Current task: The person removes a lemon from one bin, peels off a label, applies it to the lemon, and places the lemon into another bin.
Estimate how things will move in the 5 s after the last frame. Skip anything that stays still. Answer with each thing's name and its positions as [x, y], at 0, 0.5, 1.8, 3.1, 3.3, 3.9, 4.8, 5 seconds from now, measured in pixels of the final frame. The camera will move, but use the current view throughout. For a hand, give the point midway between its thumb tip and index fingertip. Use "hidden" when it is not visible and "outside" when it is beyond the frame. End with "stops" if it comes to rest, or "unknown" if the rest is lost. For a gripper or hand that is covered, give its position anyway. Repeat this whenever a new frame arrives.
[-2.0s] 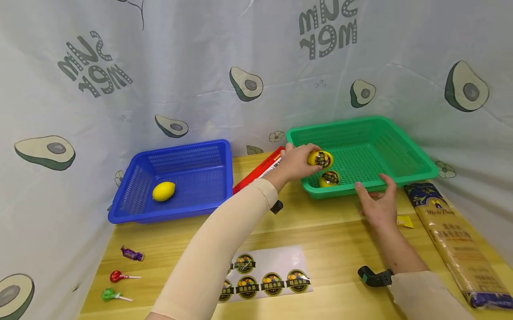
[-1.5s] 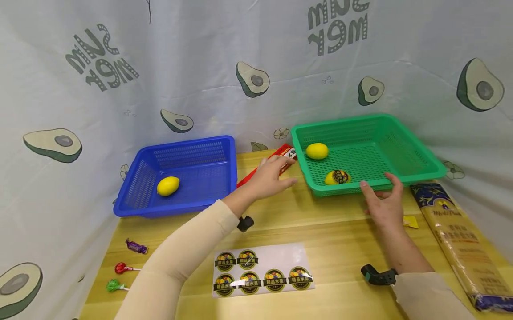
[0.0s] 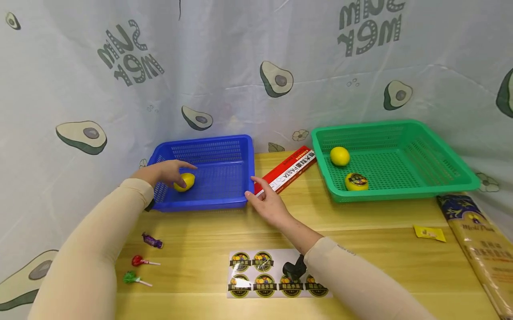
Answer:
yellow lemon: [184, 181] [185, 182] [189, 205] [289, 216] stops
round black and gold sticker label: [262, 261] [262, 261] [262, 261] [262, 261] [262, 261] [262, 261] [276, 262] [277, 256]
left hand: [198, 178] [195, 181] [203, 207] [305, 215] [305, 214] [277, 267] stops
right hand: [257, 186] [257, 186] [258, 186] [302, 263] [303, 261] [291, 260] [289, 256] [291, 253]

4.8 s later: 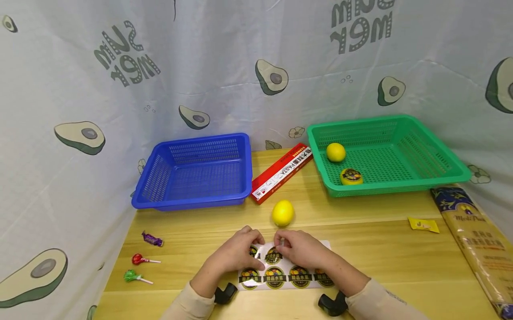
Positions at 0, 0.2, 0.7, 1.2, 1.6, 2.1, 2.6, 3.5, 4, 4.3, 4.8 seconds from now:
yellow lemon: [283, 213] [283, 213] [283, 213] [283, 213] [283, 213] [283, 213] [283, 213] [283, 213] [283, 213] [284, 213] [291, 199]
round black and gold sticker label: [273, 255] [274, 249] [274, 244] [281, 234] [283, 242] [285, 212] [285, 206] [286, 207] [285, 209] [286, 210] [294, 201]
left hand: [273, 260] [274, 259] [277, 252] [280, 241] [281, 245] [286, 206] [286, 202] [286, 202] [286, 205] [287, 205] [292, 198]
right hand: [286, 251] [288, 247] [285, 241] [295, 233] [299, 244] [302, 216] [301, 211] [302, 211] [301, 212] [302, 208] [294, 195]

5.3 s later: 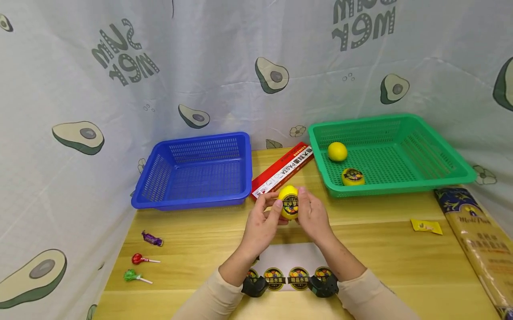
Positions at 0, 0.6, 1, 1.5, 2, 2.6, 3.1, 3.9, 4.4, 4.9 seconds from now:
yellow lemon: [289, 202] [276, 209] [278, 211] [287, 208] [288, 204] [285, 206] [283, 207] [301, 192] [339, 156] [336, 169]
round black and gold sticker label: [291, 204] [281, 217] [279, 216] [289, 207] [285, 207] [288, 207] [283, 206] [305, 190] [343, 155] [342, 169]
left hand: [290, 199] [291, 205] [282, 202] [295, 205] [297, 209] [296, 209] [295, 207] [315, 187] [351, 155] [347, 153]
right hand: [303, 192] [292, 203] [293, 199] [300, 193] [293, 197] [300, 193] [311, 192] [408, 178] stops

